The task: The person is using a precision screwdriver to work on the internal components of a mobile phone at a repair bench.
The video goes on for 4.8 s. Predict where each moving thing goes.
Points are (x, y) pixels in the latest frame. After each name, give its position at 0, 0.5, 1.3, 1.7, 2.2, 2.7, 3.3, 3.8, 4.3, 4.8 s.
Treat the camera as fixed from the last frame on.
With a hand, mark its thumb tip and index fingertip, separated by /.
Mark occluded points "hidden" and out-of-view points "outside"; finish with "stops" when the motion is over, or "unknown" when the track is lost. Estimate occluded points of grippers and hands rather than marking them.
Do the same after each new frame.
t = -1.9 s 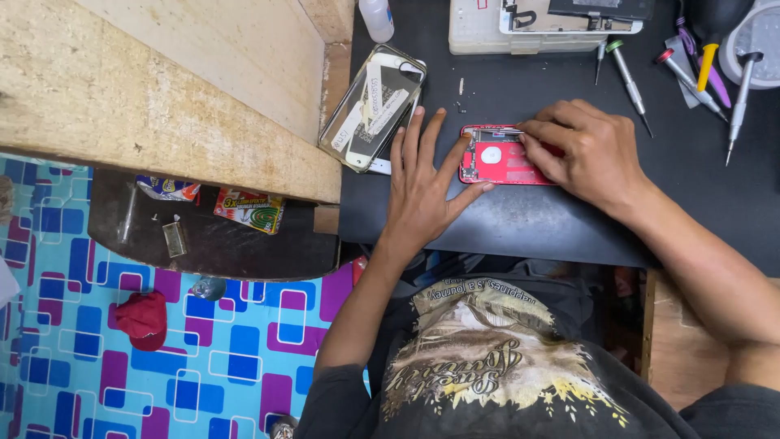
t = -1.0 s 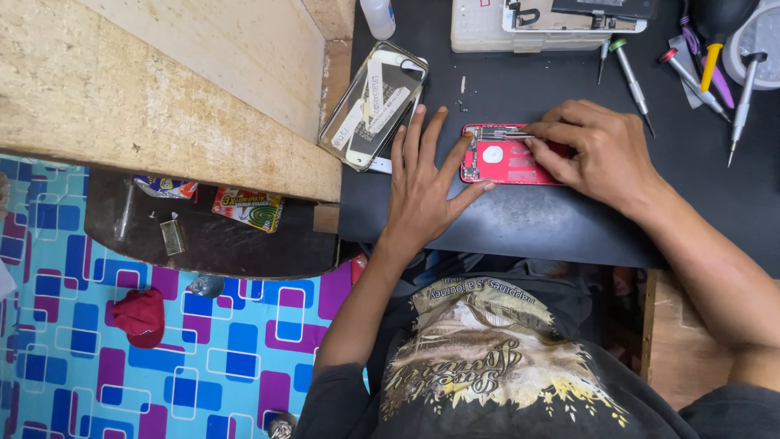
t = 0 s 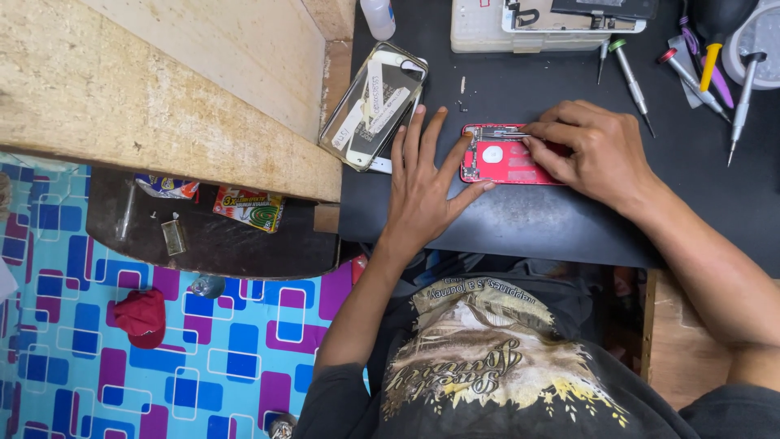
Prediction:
metal tweezers: (516, 134) (517, 131) (509, 131) (509, 132) (509, 132) (510, 132) (697, 64) (691, 68) (668, 92) (668, 92)
green-capped precision screwdriver: (633, 85) (633, 85) (633, 85) (633, 85) (633, 85) (633, 85) (633, 85) (633, 85) (632, 86) (517, 87)
right hand: (527, 138)/(526, 128) (529, 132)/(525, 126) (528, 131)/(524, 125) (528, 131)/(522, 126) (527, 132)/(522, 125) (528, 131)/(523, 124) (703, 100)/(684, 76) (650, 99)/(656, 85) (641, 104)/(647, 105) (498, 108)/(552, 38)

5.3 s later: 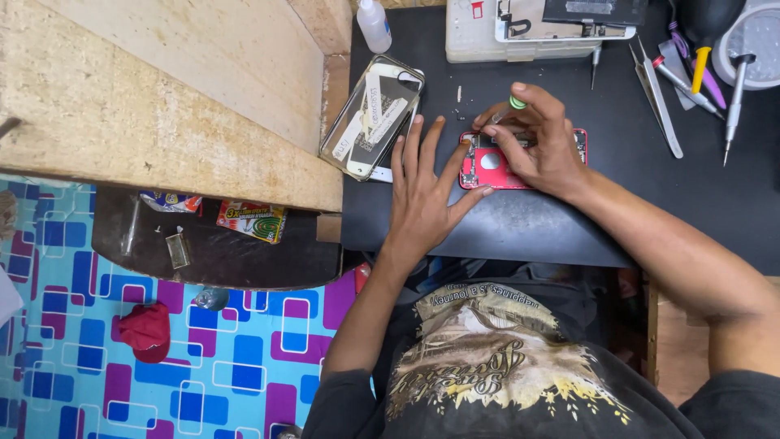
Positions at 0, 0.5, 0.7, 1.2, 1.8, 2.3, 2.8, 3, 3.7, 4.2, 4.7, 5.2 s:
green-capped precision screwdriver: (502, 113) (498, 113) (494, 116) (485, 119) (484, 116) (482, 115) (483, 110) (482, 111) (483, 113) (478, 121) (562, 50) (620, 104)
right hand: (488, 128)/(510, 82) (486, 127)/(506, 84) (484, 127)/(503, 86) (476, 133)/(487, 90) (477, 129)/(485, 85) (477, 132)/(493, 85) (475, 126)/(491, 80) (475, 127)/(489, 80) (477, 129)/(488, 83) (469, 131)/(472, 93) (537, 77)/outside (612, 120)/(614, 107)

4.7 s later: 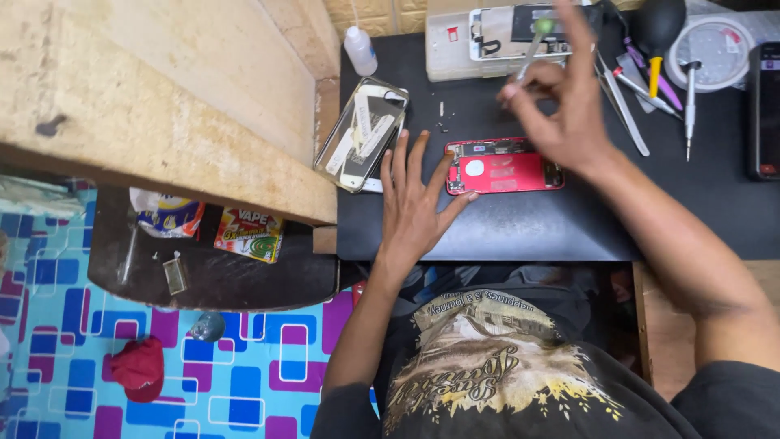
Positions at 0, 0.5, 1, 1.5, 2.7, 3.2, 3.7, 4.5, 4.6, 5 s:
green-capped precision screwdriver: (526, 61) (586, 109) (582, 102) stops
red-capped precision screwdriver: (647, 95) (647, 95) (635, 83) (623, 78) (471, 68) (458, 70) (459, 71) (512, 72) (516, 79) (515, 79)
right hand: (508, 87)/(564, 8) (582, 125)/(582, 113) (644, 93)/(640, 88) (630, 85)/(651, 90) (458, 82)/(482, 39) (452, 83)/(469, 52) (452, 82)/(471, 57) (502, 86)/(532, 33) (506, 91)/(539, 44) (504, 91)/(538, 46)

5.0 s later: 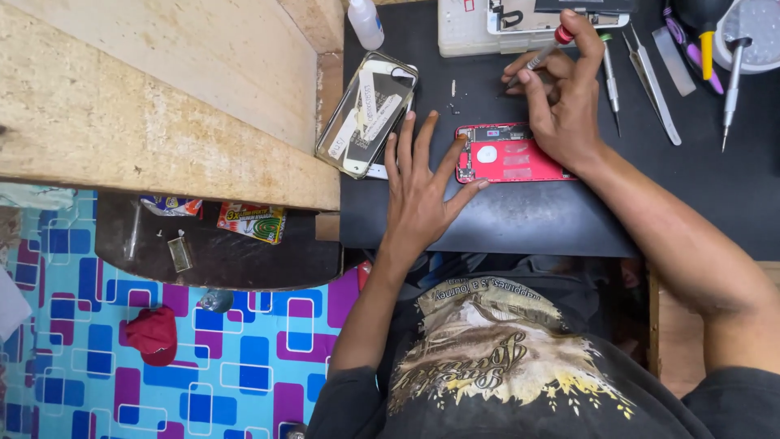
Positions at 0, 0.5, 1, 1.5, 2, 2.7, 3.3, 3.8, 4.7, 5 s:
metal tweezers: (653, 88) (653, 88) (653, 88) (653, 88) (653, 88) (653, 88) (653, 88) (653, 88) (665, 51) (558, 104)
red-capped precision screwdriver: (537, 59) (533, 65) (528, 67) (507, 76) (514, 71) (518, 77) (526, 77) (664, 60) (613, 93) (613, 93)
right hand: (524, 70)/(566, 20) (520, 74)/(555, 23) (519, 75)/(554, 23) (521, 74)/(556, 23) (518, 74)/(555, 22) (518, 74)/(555, 22) (527, 69)/(573, 15) (636, 75)/(670, 12) (664, 81)/(687, 80) (569, 116)/(565, 99)

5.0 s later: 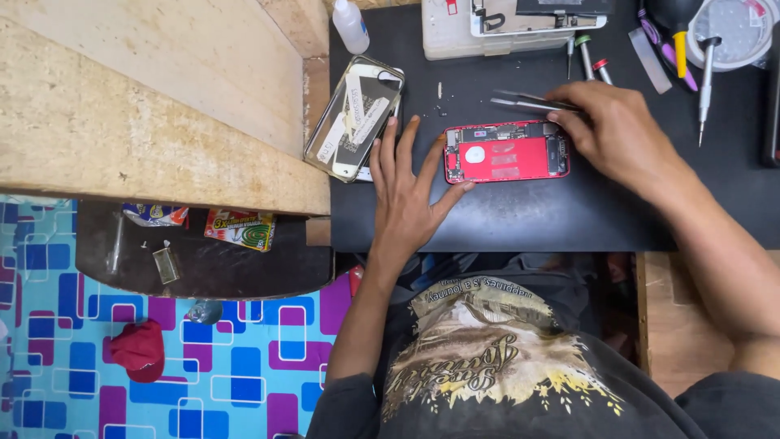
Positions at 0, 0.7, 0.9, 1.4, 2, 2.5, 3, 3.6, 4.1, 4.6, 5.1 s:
metal tweezers: (542, 104) (525, 102) (525, 101) (525, 102) (525, 102) (525, 102) (491, 144) (488, 145) (489, 147) (489, 148) (536, 112)
right hand: (553, 114)/(549, 99) (537, 106)/(536, 99) (538, 105)/(535, 99) (538, 104)/(535, 99) (537, 105)/(534, 100) (538, 104)/(536, 100) (504, 146)/(503, 139) (501, 147)/(499, 139) (503, 147)/(501, 141) (506, 148)/(500, 141) (550, 117)/(548, 110)

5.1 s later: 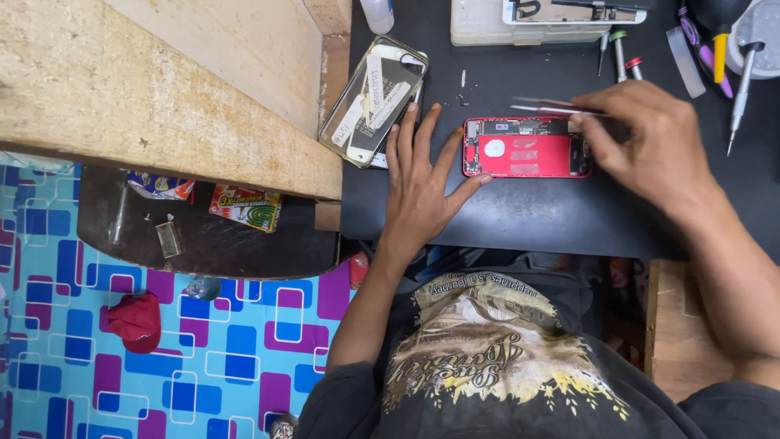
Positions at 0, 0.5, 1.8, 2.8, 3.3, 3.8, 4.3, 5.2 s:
metal tweezers: (567, 109) (687, 87) (665, 86) stops
red-capped precision screwdriver: (637, 73) (637, 73) (493, 99) (486, 105) (503, 94) (506, 93) (505, 95) (494, 108)
left hand: (490, 177)/(462, 133) (493, 176)/(465, 133) (499, 177)/(478, 124) (497, 174)/(473, 127) (477, 145)/(476, 131) (473, 137)/(476, 132) (473, 136)/(475, 132) (493, 169)/(473, 129)
right hand: (578, 115)/(576, 107) (686, 99)/(696, 77) (493, 119)/(528, 79) (491, 126)/(525, 86) (502, 105)/(549, 63) (503, 104)/(550, 63) (502, 107)/(550, 65) (494, 125)/(533, 86)

